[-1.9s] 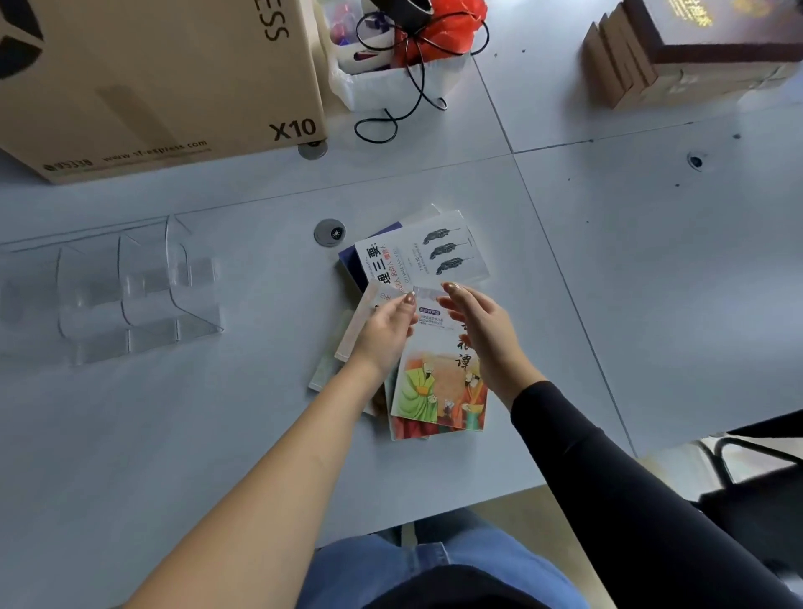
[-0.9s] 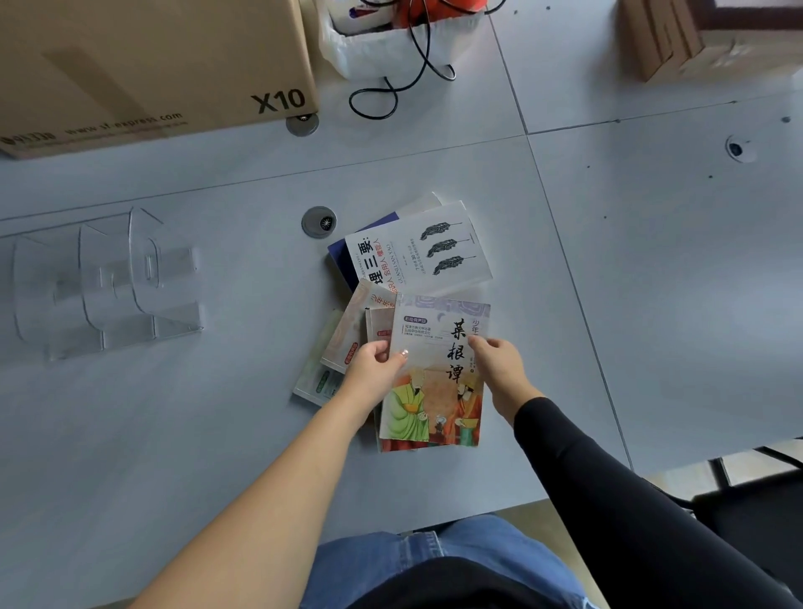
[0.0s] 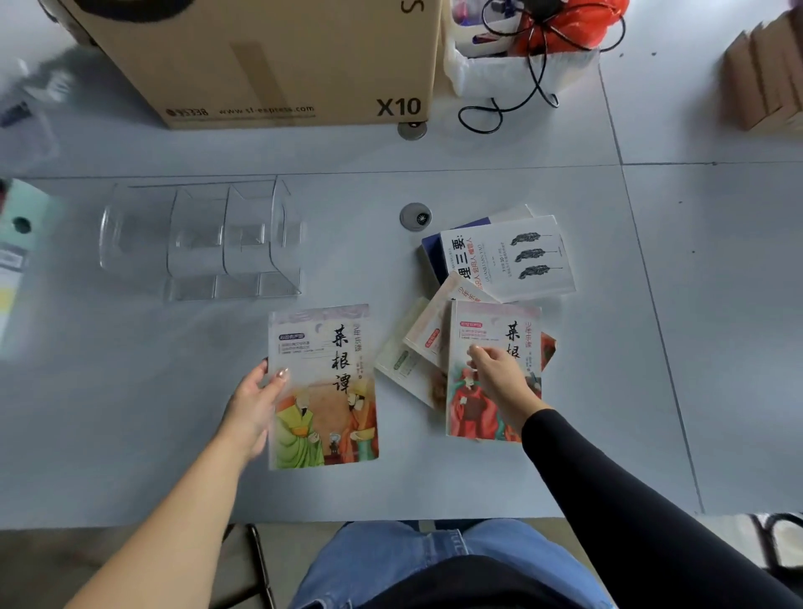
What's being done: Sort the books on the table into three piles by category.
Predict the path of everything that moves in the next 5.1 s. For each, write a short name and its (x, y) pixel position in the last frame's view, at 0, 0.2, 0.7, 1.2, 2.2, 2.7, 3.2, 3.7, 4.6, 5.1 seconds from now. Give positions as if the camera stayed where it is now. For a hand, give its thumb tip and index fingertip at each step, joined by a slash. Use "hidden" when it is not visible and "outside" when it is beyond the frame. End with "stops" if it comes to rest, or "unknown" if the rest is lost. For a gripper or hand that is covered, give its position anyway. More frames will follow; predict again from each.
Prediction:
purple-topped illustrated Caigentan book: (322, 387) (303, 392) (306, 394) (308, 390) (308, 390) (308, 390) hidden hidden hidden hidden
pink-topped Caigentan book with red-robed figures: (493, 370) (493, 370) (493, 370) (493, 370) (493, 375) (407, 375) (301, 391) (309, 387) stops
orange-topped Caigentan book with blue-robed figure: (437, 324) (437, 324) (437, 324) (437, 324) (437, 324) (437, 324) (437, 324) (437, 324) (474, 341) (477, 348)
left hand: (287, 374)/(282, 358) (268, 378)/(268, 362) (274, 378)/(259, 366) (335, 344)/(321, 331) (462, 366)/(453, 365) (368, 369)/(371, 358) (263, 388)/(270, 374) (273, 383)/(275, 371) (446, 343)/(433, 351) (439, 362)/(428, 357)
right hand: (473, 345)/(473, 362) (474, 350)/(473, 367) (484, 358)/(481, 381) (496, 347)/(489, 354) (535, 358)/(536, 363) (488, 350)/(474, 365) (473, 358)/(460, 375) (463, 350)/(451, 364) (508, 300)/(508, 312) (500, 304)/(493, 328)

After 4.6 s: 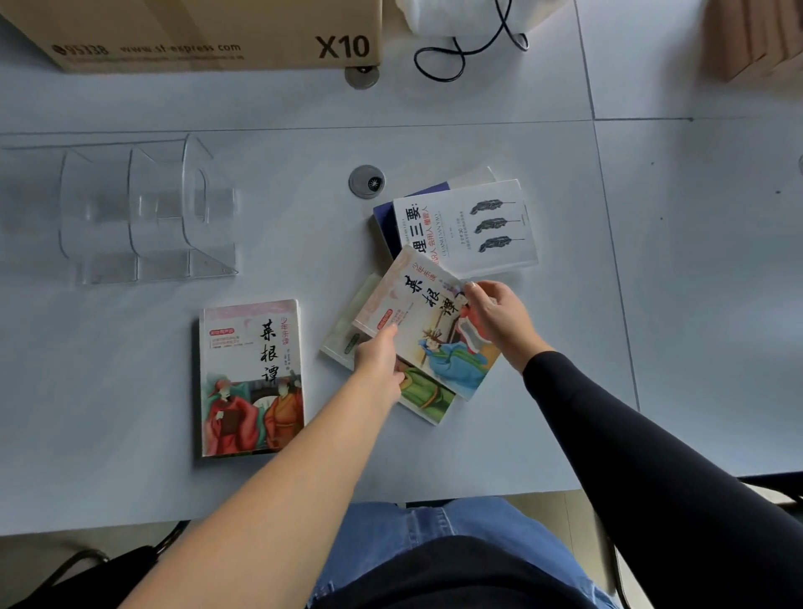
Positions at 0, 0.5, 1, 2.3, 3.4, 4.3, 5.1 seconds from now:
orange-topped Caigentan book with blue-robed figure: (429, 323) (431, 331) (404, 343) (237, 380) (241, 379) (241, 379) hidden
green-topped illustrated Caigentan book: (389, 358) (389, 358) (389, 358) (389, 358) (393, 349) (352, 355) (247, 376)
left hand: (399, 327)/(387, 334) (392, 347)/(382, 340) (364, 350)/(343, 327) (206, 376)/(216, 356) (348, 356)/(344, 364) (302, 312)/(307, 310) (191, 342)/(193, 334)
right hand: (464, 279)/(466, 290) (456, 283)/(449, 308) (441, 308)/(433, 325) (284, 370)/(291, 369) (398, 319)/(416, 314) (381, 316)/(384, 346) (278, 351)/(273, 369)

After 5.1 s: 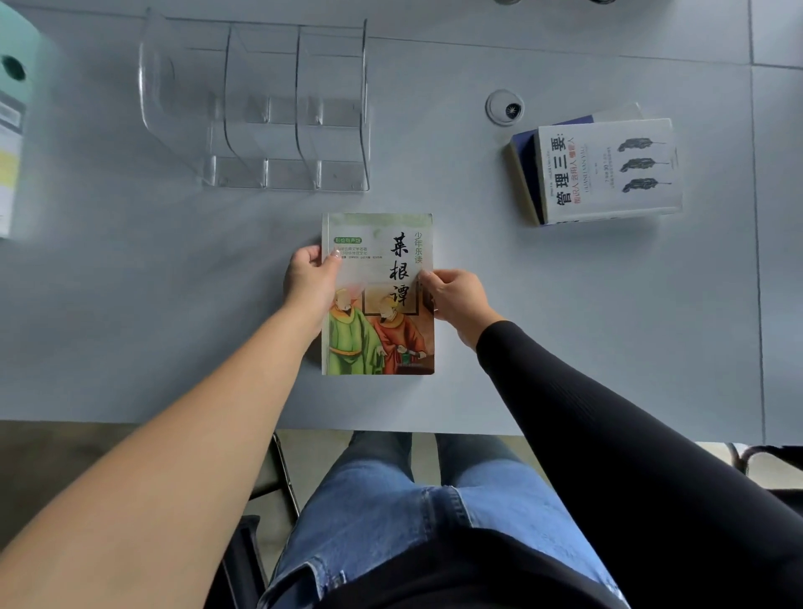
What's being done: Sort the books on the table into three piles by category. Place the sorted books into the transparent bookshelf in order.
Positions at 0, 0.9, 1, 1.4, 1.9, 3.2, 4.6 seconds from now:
white book with three feathers: (610, 171) (610, 171) (610, 171) (610, 171) (608, 169) (596, 217) (379, 303)
left hand: (335, 250)/(327, 245) (344, 290)/(354, 272) (347, 289)/(354, 275) (420, 233)/(395, 204) (570, 188)/(573, 180) (555, 198)/(541, 184) (340, 248)/(342, 248)
right hand: (421, 269)/(410, 289) (404, 308)/(406, 290) (403, 307)/(407, 291) (474, 247)/(494, 237) (611, 169)/(614, 163) (629, 191)/(669, 193) (415, 278)/(409, 274)

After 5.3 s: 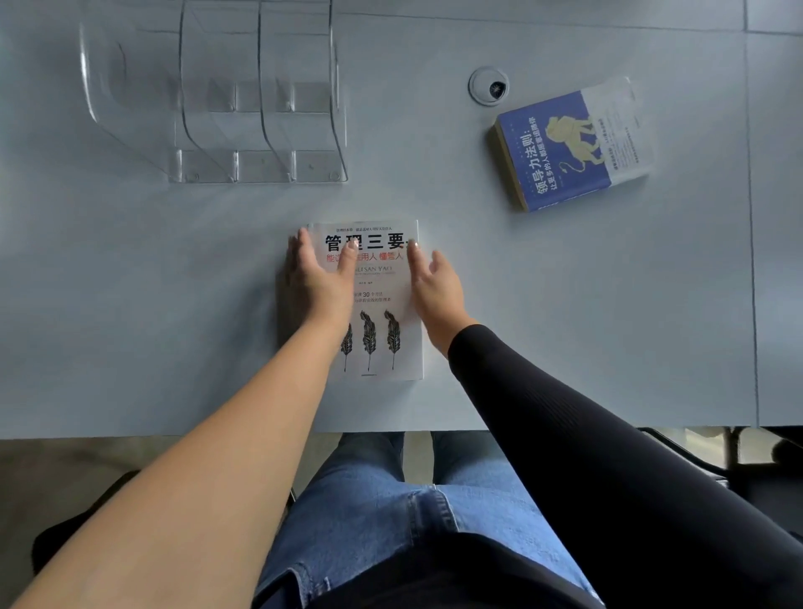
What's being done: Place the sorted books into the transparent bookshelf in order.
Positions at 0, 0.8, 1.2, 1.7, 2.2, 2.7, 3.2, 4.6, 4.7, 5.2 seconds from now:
blue and white book with a lion: (575, 143) (569, 145) (574, 143) (568, 178) (532, 186) (398, 227) (367, 316) (369, 308) stops
left hand: (350, 239)/(299, 228) (564, 122)/(543, 152) (566, 111)/(549, 146) (554, 134)/(525, 162) (476, 148)/(468, 149) (351, 199)/(358, 201) (325, 255)/(331, 269) (304, 275)/(308, 265) (304, 272)/(305, 255) (323, 271)/(322, 259)
right hand: (414, 242)/(419, 253) (631, 92)/(640, 108) (638, 88)/(650, 118) (647, 125)/(629, 170) (618, 170)/(601, 200) (490, 220)/(470, 232) (401, 275)/(395, 282) (390, 252)/(386, 256) (394, 251)/(392, 252) (399, 227)/(386, 252)

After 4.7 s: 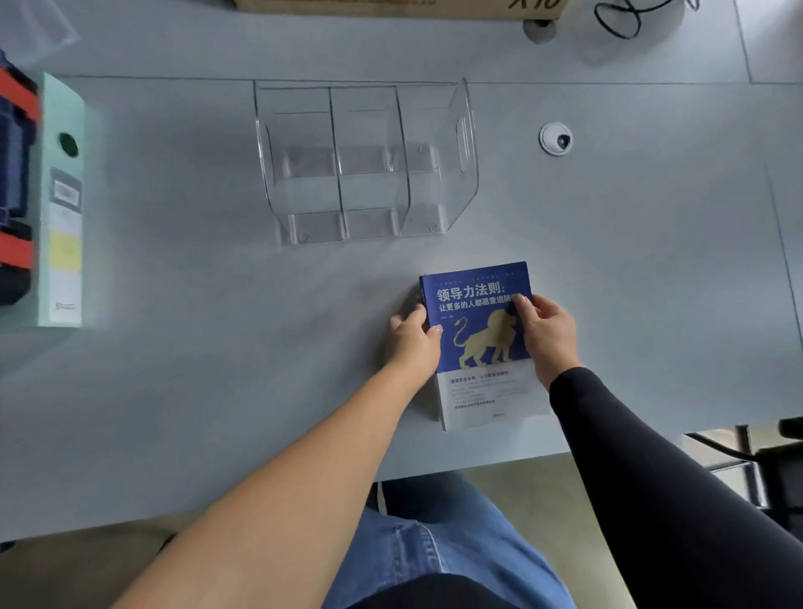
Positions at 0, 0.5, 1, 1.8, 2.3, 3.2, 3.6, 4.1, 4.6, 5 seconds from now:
blue and white book with a lion: (486, 345) (487, 344) (479, 345) (485, 349) (446, 329) (249, 105) (282, 139) stops
left hand: (435, 321)/(421, 304) (455, 319)/(437, 306) (451, 297)/(449, 286) (475, 280)/(480, 275) (403, 280)/(415, 265) (169, 52)/(168, 47) (230, 104)/(216, 98) (225, 88)/(170, 49) (428, 299)/(403, 267) (451, 283)/(428, 285)
right hand: (517, 295)/(510, 296) (519, 273)/(506, 296) (497, 281)/(498, 283) (513, 265)/(510, 273) (547, 256)/(524, 274) (484, 263)/(476, 267) (495, 271)/(486, 271) (502, 278)/(492, 279) (505, 293)/(493, 293) (489, 284)/(481, 295)

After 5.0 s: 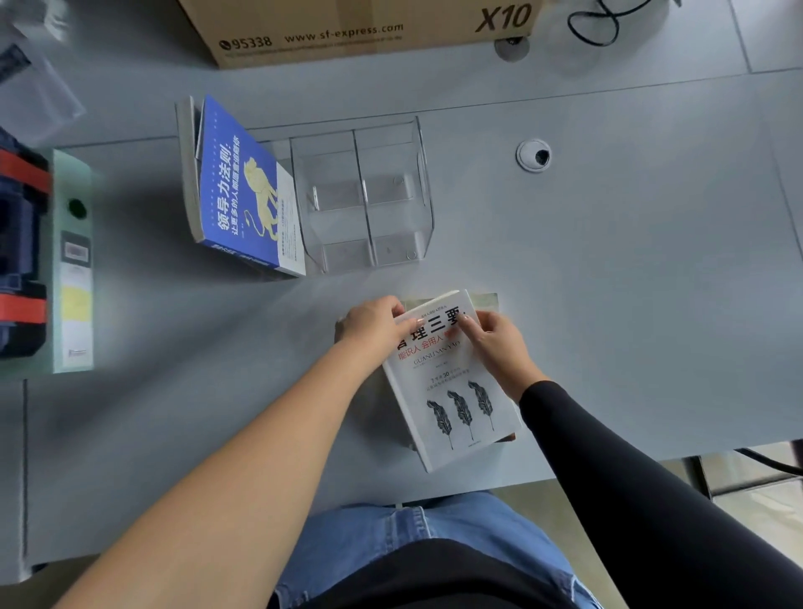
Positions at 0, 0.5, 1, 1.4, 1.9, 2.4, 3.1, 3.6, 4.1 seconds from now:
green-topped illustrated Caigentan book: (484, 304) (484, 304) (484, 304) (484, 304) (484, 304) (484, 304) (484, 304) (456, 371) (440, 402)
white book with three feathers: (448, 379) (402, 382) (177, 227) (141, 182) (244, 197) (253, 208) stops
left hand: (420, 314)/(400, 315) (375, 340)/(379, 312) (138, 203)/(135, 146) (98, 154)/(97, 104) (221, 165)/(199, 119) (268, 161)/(262, 113) (430, 333)/(398, 298) (438, 317)/(402, 303) (427, 347)/(436, 337)
right hand: (458, 312)/(452, 324) (442, 296)/(429, 320) (447, 301)/(433, 325) (448, 301)/(435, 325) (453, 310)/(444, 329) (459, 318)/(454, 330) (489, 334)/(489, 328) (485, 327)/(495, 320) (467, 325)/(460, 335)

